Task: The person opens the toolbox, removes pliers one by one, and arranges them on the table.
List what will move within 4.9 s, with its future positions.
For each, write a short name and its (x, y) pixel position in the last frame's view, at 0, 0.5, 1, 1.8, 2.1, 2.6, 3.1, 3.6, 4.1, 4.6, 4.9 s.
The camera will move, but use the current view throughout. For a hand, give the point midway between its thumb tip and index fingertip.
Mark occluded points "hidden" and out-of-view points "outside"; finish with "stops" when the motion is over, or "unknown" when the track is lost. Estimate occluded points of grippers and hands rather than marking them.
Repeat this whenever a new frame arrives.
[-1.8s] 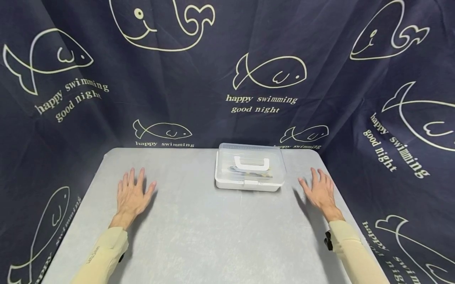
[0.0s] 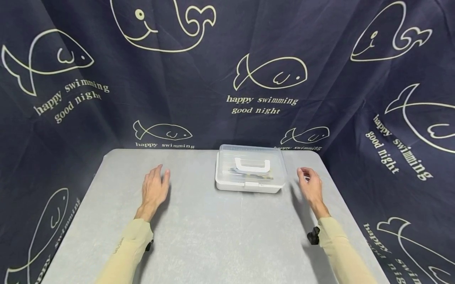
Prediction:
left hand: (168, 167) (174, 165) (181, 165) (194, 162) (198, 161) (205, 162) (213, 162) (217, 160) (222, 159) stops
right hand: (305, 169) (302, 167) (300, 166) (298, 164) (296, 163) (292, 163) (290, 163) (287, 165) stops

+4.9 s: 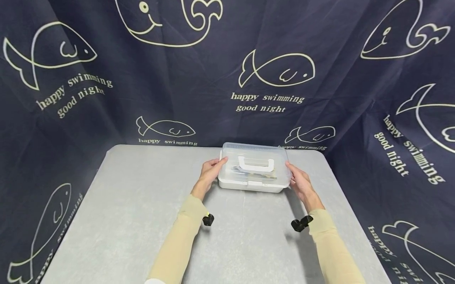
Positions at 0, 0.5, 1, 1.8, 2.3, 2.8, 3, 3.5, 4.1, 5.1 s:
white plastic toolbox with clear lid: (255, 167) (252, 169) (250, 172) (245, 176) (241, 179) (236, 182) (235, 184) (231, 187) (227, 190) (222, 195)
left hand: (227, 159) (225, 161) (222, 164) (215, 169) (211, 172) (206, 175) (204, 177) (199, 181) (195, 184) (189, 188)
right hand: (290, 164) (289, 167) (287, 169) (282, 173) (279, 176) (275, 179) (274, 180) (271, 183) (268, 186) (263, 190)

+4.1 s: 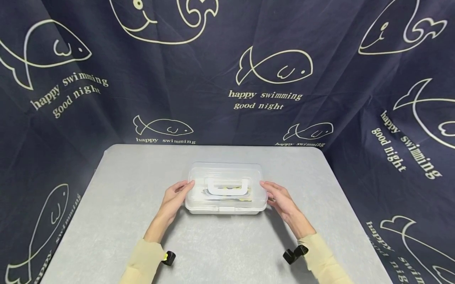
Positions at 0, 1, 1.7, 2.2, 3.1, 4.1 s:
white plastic toolbox with clear lid: (226, 189) (220, 193) stops
left hand: (194, 183) (188, 187) (185, 189) (185, 189) (184, 190) (182, 183)

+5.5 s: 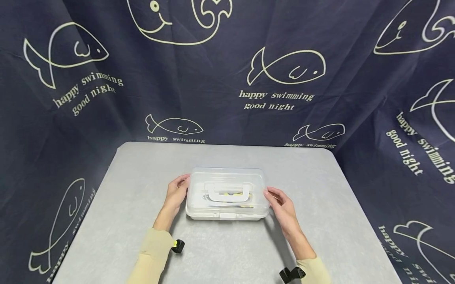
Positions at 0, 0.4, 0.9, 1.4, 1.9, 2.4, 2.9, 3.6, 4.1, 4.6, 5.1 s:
right hand: (270, 191) (273, 195) (275, 200) (275, 203) (275, 208) (269, 214) (258, 217) (245, 219) (239, 219) (235, 218) (235, 218)

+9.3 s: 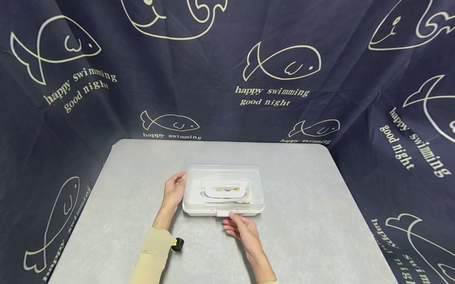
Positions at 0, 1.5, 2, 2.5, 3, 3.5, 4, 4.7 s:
right hand: (232, 216) (233, 228) (233, 228) (233, 224) (233, 221) (232, 222) (238, 222) (245, 223)

